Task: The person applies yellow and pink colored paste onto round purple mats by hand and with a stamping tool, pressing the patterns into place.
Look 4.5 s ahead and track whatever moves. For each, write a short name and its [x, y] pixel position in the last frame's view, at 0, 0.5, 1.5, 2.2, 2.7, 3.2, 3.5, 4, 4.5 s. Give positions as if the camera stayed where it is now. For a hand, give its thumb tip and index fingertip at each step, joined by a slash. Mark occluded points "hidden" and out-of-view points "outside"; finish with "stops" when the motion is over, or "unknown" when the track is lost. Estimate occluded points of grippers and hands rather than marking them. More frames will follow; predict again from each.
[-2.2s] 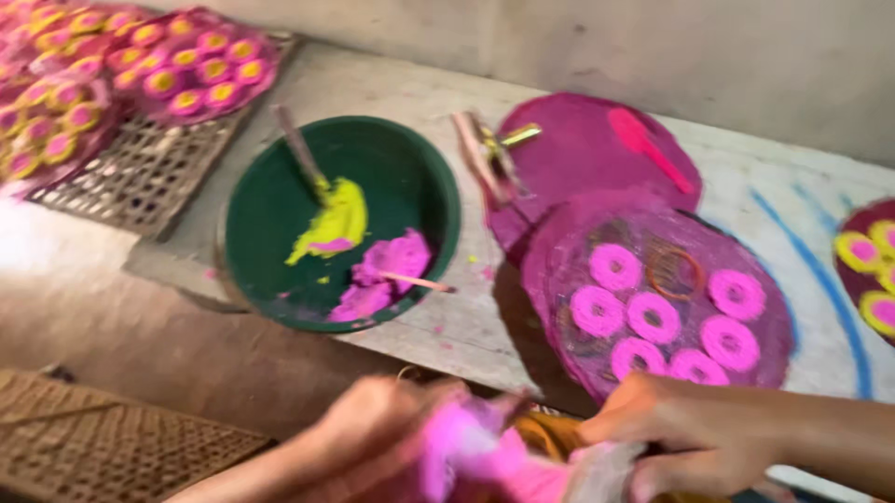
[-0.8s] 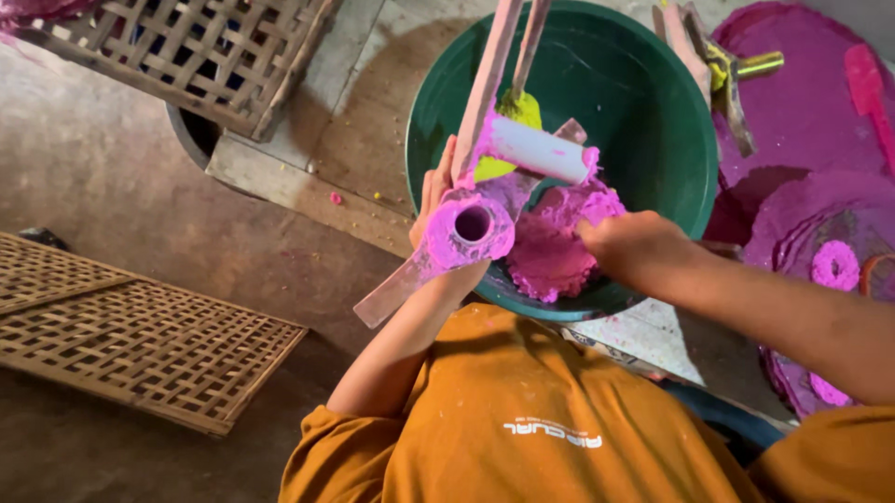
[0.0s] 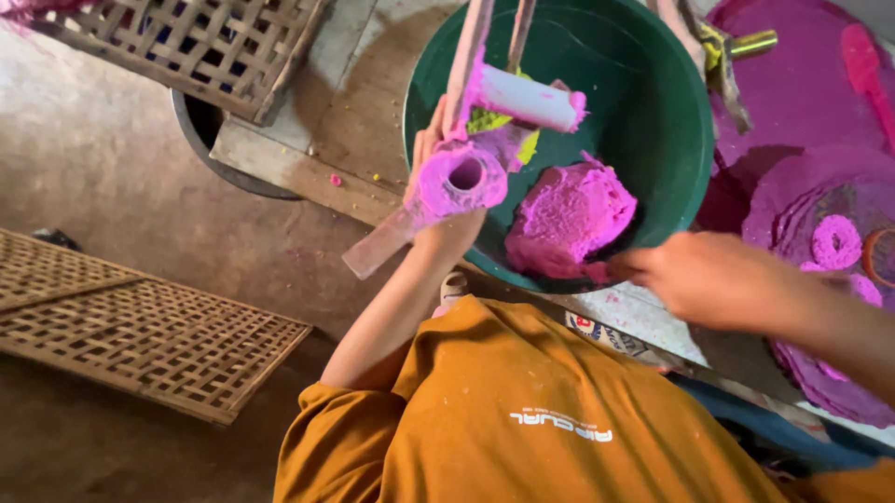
wooden dough press with pink-stained plunger: [466, 161] [530, 176] [514, 88] [543, 121] [500, 128] [507, 168] [474, 119] [538, 153] [537, 171]
wooden spatula with pink paste: [615, 270] [761, 150] [619, 155] [682, 138] [749, 156] [649, 171] [668, 214] [723, 189] [766, 185]
lump of pink dough: [569, 219] [605, 237] [605, 237] [605, 237] [605, 237] [605, 237] [594, 226] [560, 229] [560, 229]
left hand: [498, 162]/[463, 108] [531, 198]/[533, 122] [516, 119]/[526, 54] [542, 130]/[538, 52] [531, 172]/[516, 119] [510, 237]/[518, 204] [493, 176]/[496, 130] [550, 201]/[558, 125] [537, 211]/[533, 119]
right hand: [651, 281]/[619, 268] [671, 189]/[647, 176] [611, 193]/[608, 149] [683, 164]/[666, 125] [763, 179]/[728, 132] [652, 196]/[646, 153] [671, 229]/[658, 191] [601, 202]/[605, 191] [658, 220]/[642, 205]

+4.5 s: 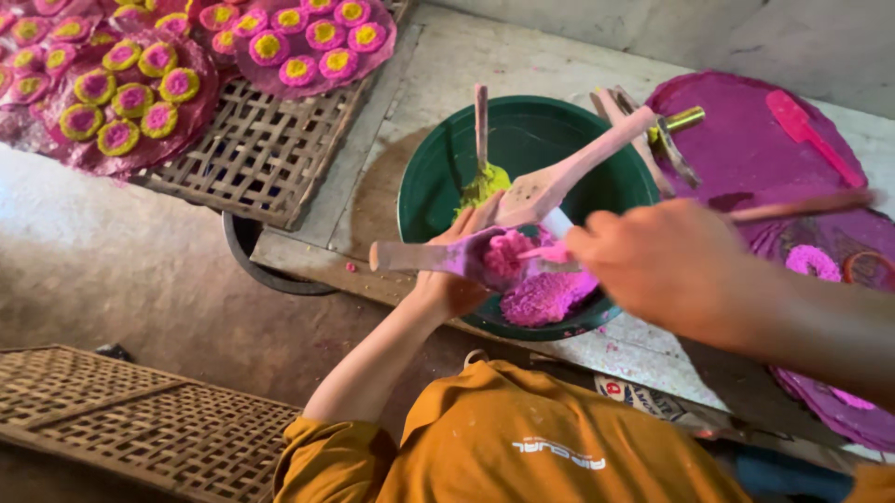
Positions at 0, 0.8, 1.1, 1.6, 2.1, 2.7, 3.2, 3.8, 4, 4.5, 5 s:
wooden dough press with pink-stained plunger: [506, 235] [493, 210] [476, 185] [489, 167] [468, 171] [800, 346] outside outside outside outside [862, 351]
wooden spatula with pink paste: [685, 224] [677, 268] [552, 223] [547, 245] [567, 292] [556, 280] stops
orange ring mold: [870, 272] [870, 272] [870, 272] [870, 272] [870, 272] [870, 272] [870, 272] [870, 272] [870, 272] [769, 275] [755, 284]
round purple mat stack with pink rings: [825, 286] [825, 286] [825, 286] [825, 286] [825, 286] [825, 286] [825, 286] [739, 316] [747, 327] stops
left hand: [513, 269]/[496, 194] [501, 230]/[468, 168] [498, 208]/[473, 165] [504, 178]/[496, 141] [510, 202]/[514, 175] [729, 361]/[725, 336] outside [687, 233]/[687, 225] [667, 282]/[645, 264] [707, 297]/[734, 227] [826, 263]/[822, 236]
right hand: [603, 263]/[590, 252] [581, 268]/[578, 255] [557, 254]/[541, 195] [553, 266]/[546, 238] [599, 285]/[589, 246] outside outside outside outside outside/[884, 392] outside/[821, 424]

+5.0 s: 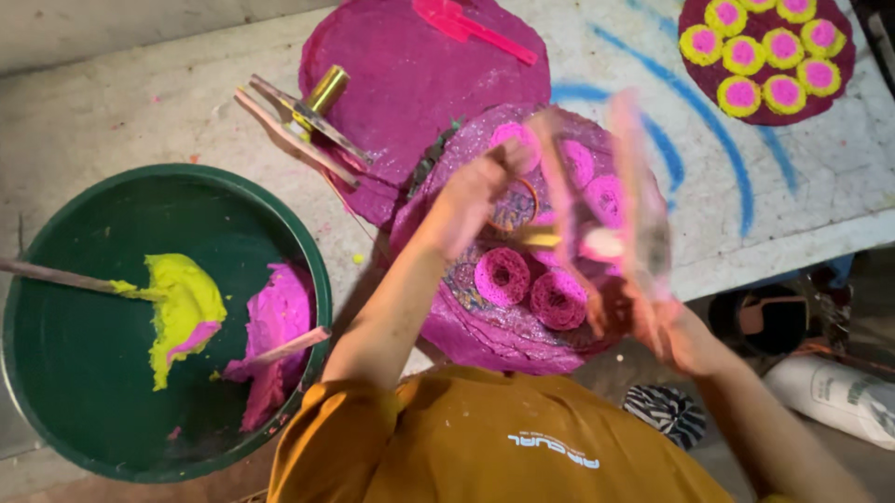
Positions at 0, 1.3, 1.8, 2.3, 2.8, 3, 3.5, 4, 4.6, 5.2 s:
wooden dough press with pink-stained plunger: [601, 231] [527, 161] [519, 167] [538, 152] [577, 139] [634, 147] [700, 215] [563, 207] [463, 195] [455, 186]
orange ring mold: [512, 204] [512, 204] [512, 204] [512, 204] [506, 210] [508, 209] [453, 212] [450, 231] stops
left hand: [503, 189]/[510, 141] [423, 107]/[443, 99] [417, 109]/[435, 97] [453, 110]/[495, 124] [487, 186]/[488, 161] [500, 211]/[485, 154] [482, 238]/[430, 161] [434, 197]/[437, 131] [332, 143]/[366, 155] [342, 125]/[366, 138]
right hand: [647, 291]/[601, 315] [575, 178]/[598, 235] [564, 177]/[578, 236] [593, 173]/[593, 213] [628, 188]/[604, 213] [681, 205]/[612, 185] [739, 283]/[661, 244] [635, 251]/[575, 256] [512, 192]/[540, 245] [502, 192]/[528, 224]

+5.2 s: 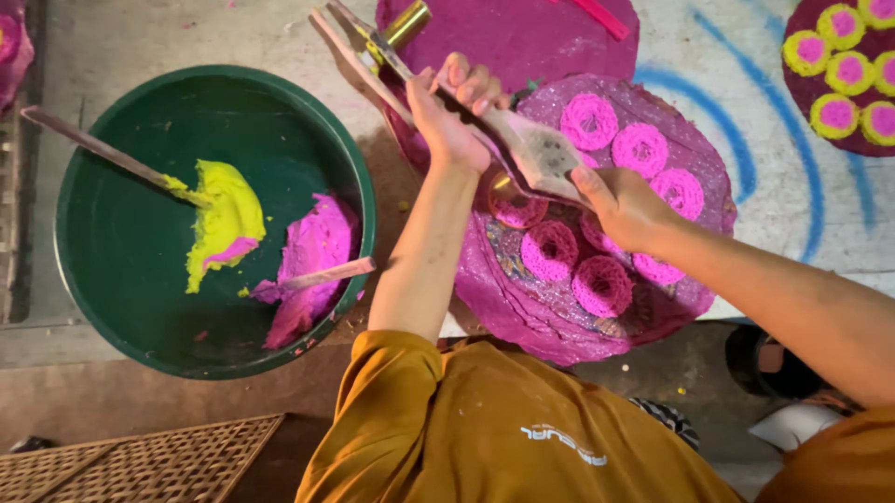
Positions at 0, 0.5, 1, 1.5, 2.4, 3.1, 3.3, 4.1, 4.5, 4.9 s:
wooden dough press with pink-stained plunger: [531, 154] [548, 133] [608, 105] [739, 183] [655, 207] outside outside [118, 303] [149, 315] [140, 327]
wooden spatula with pink paste: [324, 277] [324, 277] [324, 277] [324, 277] [324, 277] [324, 277] [324, 277] [325, 274] [310, 231] [342, 268]
orange ring mold: [516, 200] [516, 200] [516, 200] [518, 163] [525, 149] stops
lump of pink dough: [310, 265] [310, 265] [310, 265] [310, 265] [310, 265] [310, 265] [310, 265] [304, 277] [285, 292] [303, 287]
left hand: [433, 68]/[454, 85] [442, 55]/[484, 63] [490, 181]/[471, 128] [526, 205]/[511, 108] [442, 295]/[391, 222] [351, 493]/[370, 444] [268, 488]/[273, 435] [154, 306]/[105, 281] [175, 303]/[120, 284] [164, 305]/[108, 289]
right hand: [579, 170]/[593, 210] [600, 156]/[604, 185] [650, 159]/[622, 194] [758, 252]/[687, 258] [664, 296]/[629, 273] outside/[399, 489] outside/[341, 484] [353, 285]/[346, 263] [326, 230]/[338, 226] [357, 275]/[371, 273]

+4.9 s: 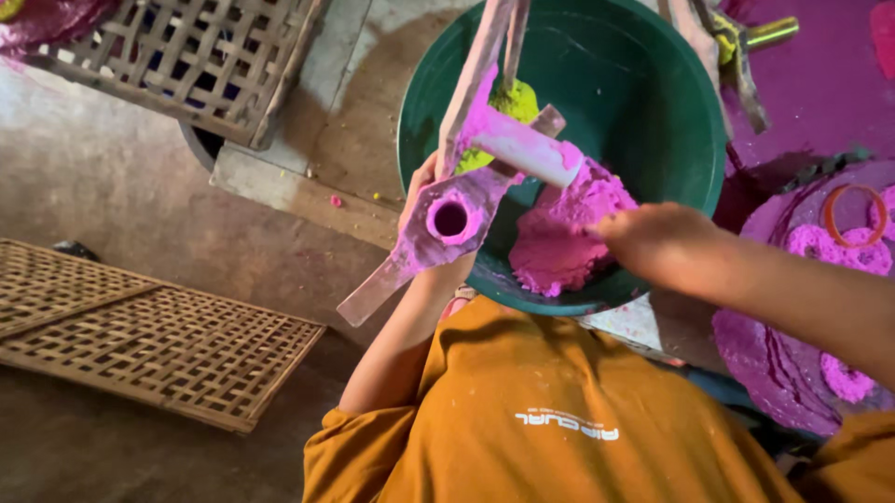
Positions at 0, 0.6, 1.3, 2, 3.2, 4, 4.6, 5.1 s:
wooden dough press with pink-stained plunger: [454, 198] [465, 195] [471, 179] [525, 163] [524, 128] [469, 75] [450, 45] [802, 281]
wooden spatula with pink paste: [601, 229] [642, 281] [710, 246] [752, 198] [736, 176] [603, 156] [614, 224] [613, 232]
lump of pink dough: [566, 231] [581, 222] [577, 222] [568, 204] stops
left hand: [489, 190]/[451, 151] [494, 186]/[459, 146] [497, 191]/[472, 155] [523, 198]/[521, 148] [535, 156]/[535, 98] [494, 105]/[485, 49] [473, 109]/[468, 66] [685, 305]/[700, 260]
right hand: [622, 242]/[623, 246] [685, 295]/[683, 295] [729, 259]/[688, 234] [675, 226]/[664, 205] [605, 184]/[604, 165] [594, 190]/[582, 158] [620, 221]/[613, 178] outside

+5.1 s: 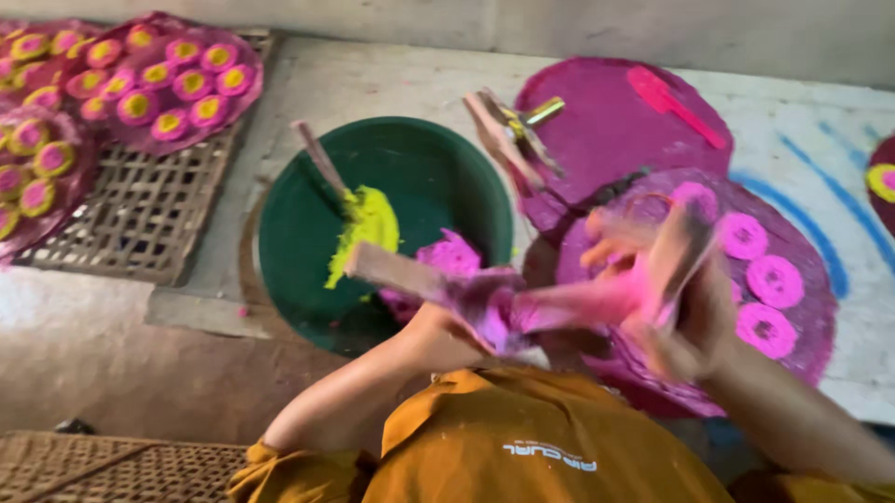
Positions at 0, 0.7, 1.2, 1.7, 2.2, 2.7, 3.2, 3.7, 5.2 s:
wooden dough press with pink-stained plunger: [559, 300] [706, 295] [868, 305] [840, 314] [830, 315] [690, 297] [647, 242] [649, 241] [639, 113]
orange ring mold: [649, 212] [649, 212] [649, 212] [642, 278] [616, 280] [614, 282] [612, 285] [612, 285] [565, 281]
round purple mat stack with pink rings: [699, 286] [699, 286] [653, 279] [688, 274] stops
left hand: [522, 345]/[523, 304] [652, 302]/[673, 254] [544, 225]/[545, 208] [606, 273]/[589, 261] [586, 269]/[575, 268] [592, 206]/[651, 180] [537, 193]/[563, 192] [555, 184]/[576, 187] [581, 309]/[530, 265]
right hand: [625, 347]/[626, 287] [759, 391]/[704, 340] [844, 387]/[805, 353] [816, 394]/[787, 360] [806, 392]/[778, 356] [769, 323]/[702, 358] [705, 259]/[707, 321] [703, 262]/[715, 304] [651, 141]/[667, 153]

